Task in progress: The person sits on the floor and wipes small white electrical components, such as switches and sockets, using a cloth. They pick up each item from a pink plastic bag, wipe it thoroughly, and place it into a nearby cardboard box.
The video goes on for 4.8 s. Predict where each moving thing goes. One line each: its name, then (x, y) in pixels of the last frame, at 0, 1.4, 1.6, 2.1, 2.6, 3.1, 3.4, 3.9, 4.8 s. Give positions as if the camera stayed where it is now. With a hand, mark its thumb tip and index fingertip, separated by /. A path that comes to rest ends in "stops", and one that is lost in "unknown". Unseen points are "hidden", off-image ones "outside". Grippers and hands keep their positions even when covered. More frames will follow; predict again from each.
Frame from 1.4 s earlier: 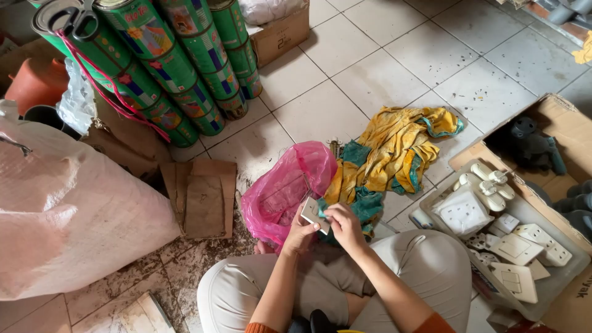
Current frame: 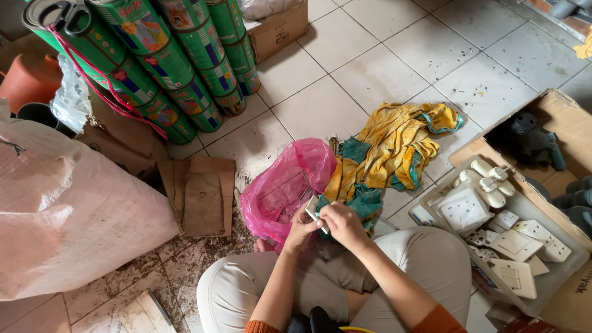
white double rocker switch: (315, 216) (311, 208) (313, 208) (311, 208) (324, 222) (304, 206) (308, 210) (323, 220) (575, 260)
left hand: (323, 222)/(315, 198) (316, 214)/(308, 197) (323, 220)/(307, 195) (318, 217)/(307, 196) (327, 227)/(327, 214) (303, 208)/(302, 200) (292, 212)/(312, 201) (310, 217)/(326, 208) (335, 212)/(340, 202)
right hand: (324, 214)/(321, 218) (327, 216)/(331, 201) (325, 218)/(326, 205) (324, 215)/(326, 202) (322, 202)/(320, 194) (327, 211)/(331, 200) (347, 199)/(346, 187) (332, 212)/(334, 205) outside/(591, 260)

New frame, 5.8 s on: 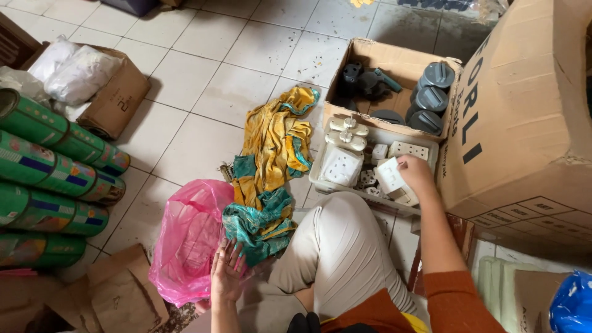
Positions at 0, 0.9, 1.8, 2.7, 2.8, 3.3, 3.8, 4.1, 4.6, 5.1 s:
white double rocker switch: (390, 175) (408, 168) (412, 178) stops
white switch plate with dark dirty back: hidden hidden hidden hidden hidden hidden (199, 242) (232, 238) (241, 238) (237, 251)
left hand: (222, 253)/(225, 240) (222, 254)/(226, 243) (208, 260)/(205, 255) (225, 233)/(228, 230) (217, 240)/(216, 236) (220, 244)/(218, 246) (187, 256)/(186, 255) (224, 253)/(225, 250) (243, 253)/(232, 244) (240, 252)/(229, 250)
right hand: (405, 166)/(396, 166) (431, 166)/(424, 154) (264, 210)/(267, 206) (261, 200)/(267, 188) (260, 200)/(265, 189) (265, 205)/(268, 194) (260, 205)/(263, 196) (249, 211)/(247, 204) (251, 230)/(240, 228) (249, 226)/(238, 224)

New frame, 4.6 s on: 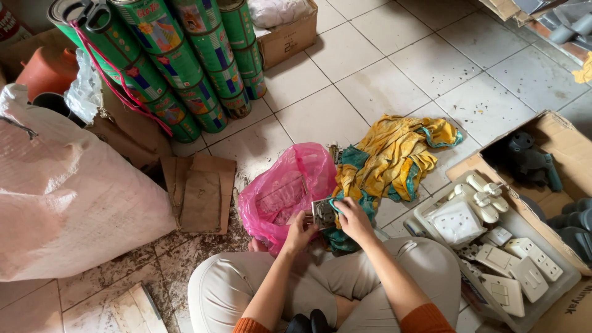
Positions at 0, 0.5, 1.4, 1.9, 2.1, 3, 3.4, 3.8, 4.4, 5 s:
white switch plate with dark dirty back: (325, 213) (316, 221) (319, 217) (323, 221) (322, 223) (318, 209) (317, 210) (308, 202) (307, 208) (303, 208)
left hand: (318, 225)/(315, 212) (319, 223)/(310, 215) (320, 222)/(309, 213) (322, 225)/(313, 216) (325, 228)/(316, 218) (321, 216)/(311, 207) (318, 216)/(308, 208) (307, 206)/(297, 205) (306, 209)/(296, 212) (310, 211)/(298, 211)
right hand: (340, 213)/(333, 205) (344, 209)/(337, 200) (336, 210)/(339, 206) (340, 207)/(340, 198) (344, 215)/(339, 208) (334, 208)/(331, 205) (336, 209)/(333, 205) (335, 207)/(334, 204) (336, 214)/(336, 210) (320, 217)/(315, 206)

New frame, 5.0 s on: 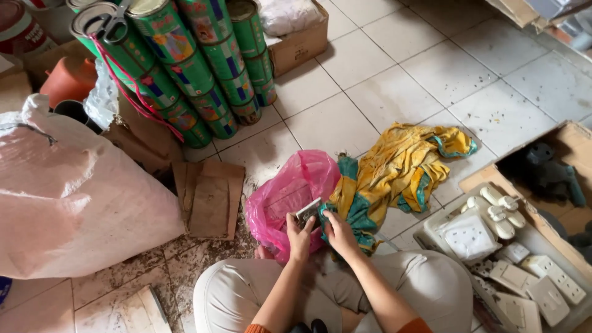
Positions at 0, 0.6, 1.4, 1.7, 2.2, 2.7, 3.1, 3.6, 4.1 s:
white switch plate with dark dirty back: (310, 213) (308, 216) (305, 219) (308, 221) (308, 217) (314, 234) stops
left hand: (316, 216)/(305, 216) (308, 218)/(297, 216) (304, 217)/(295, 216) (307, 220)/(296, 218) (305, 220)/(296, 209) (320, 228)/(310, 220) (322, 228)/(309, 221) stops
right hand: (326, 222)/(322, 211) (327, 226)/(319, 222) (335, 229)/(334, 222) (328, 230)/(326, 221) (344, 219)/(342, 212) (327, 220)/(323, 211) (324, 223)/(317, 218) (328, 219)/(328, 206) (324, 219)/(329, 216)

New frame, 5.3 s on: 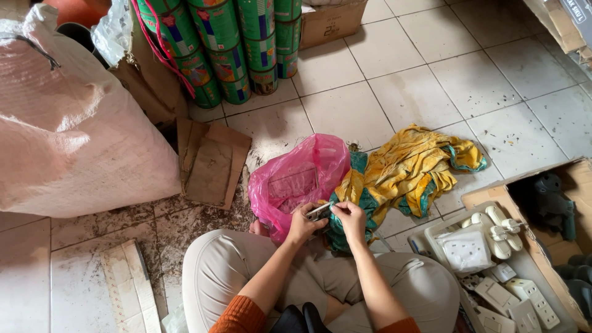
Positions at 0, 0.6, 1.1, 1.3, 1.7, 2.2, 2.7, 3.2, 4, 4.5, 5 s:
white switch plate with dark dirty back: (319, 215) (317, 213) (314, 212) (313, 216) (316, 219) (314, 217) (307, 212) (306, 210) (308, 204) stops
left hand: (330, 221)/(323, 205) (327, 220)/(322, 204) (325, 215)/(318, 203) (325, 215)/(317, 203) (326, 217)/(318, 204) (325, 217)/(316, 205) (318, 208)/(309, 199) (317, 207)/(307, 197) (311, 196)/(302, 188) stops
right hand: (332, 208)/(335, 206) (330, 209)/(329, 209) (329, 206)/(329, 204) (327, 209)/(324, 204) (330, 207)/(329, 208) (328, 211)/(327, 211) (325, 219)/(325, 220) (322, 216)/(324, 216) (318, 214)/(320, 214) stops

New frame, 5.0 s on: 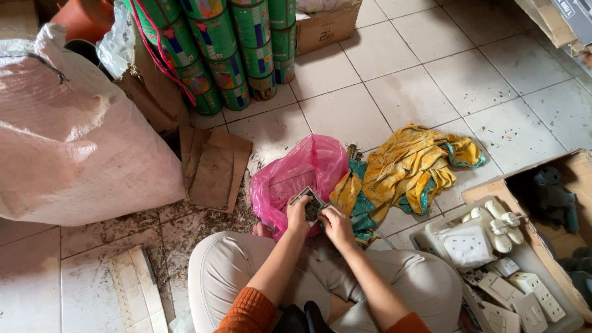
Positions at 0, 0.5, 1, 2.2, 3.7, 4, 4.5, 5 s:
white switch plate with dark dirty back: (309, 206) (309, 207) (308, 207) (327, 208) (331, 211) (342, 212) (320, 207) (314, 207)
left hand: (313, 196)/(304, 194) (314, 198)/(309, 200) (308, 196)/(299, 196) (331, 217)/(336, 204) (331, 204)/(325, 199) (341, 204)/(335, 201) (324, 198)/(311, 198) (315, 203)/(311, 198)
right hand: (316, 216)/(319, 216) (319, 215)/(320, 216) (322, 218)/(318, 221) (360, 202)/(362, 201) (376, 198)/(376, 195) (379, 198)/(379, 196) (336, 207)/(332, 202) (332, 215)/(330, 213)

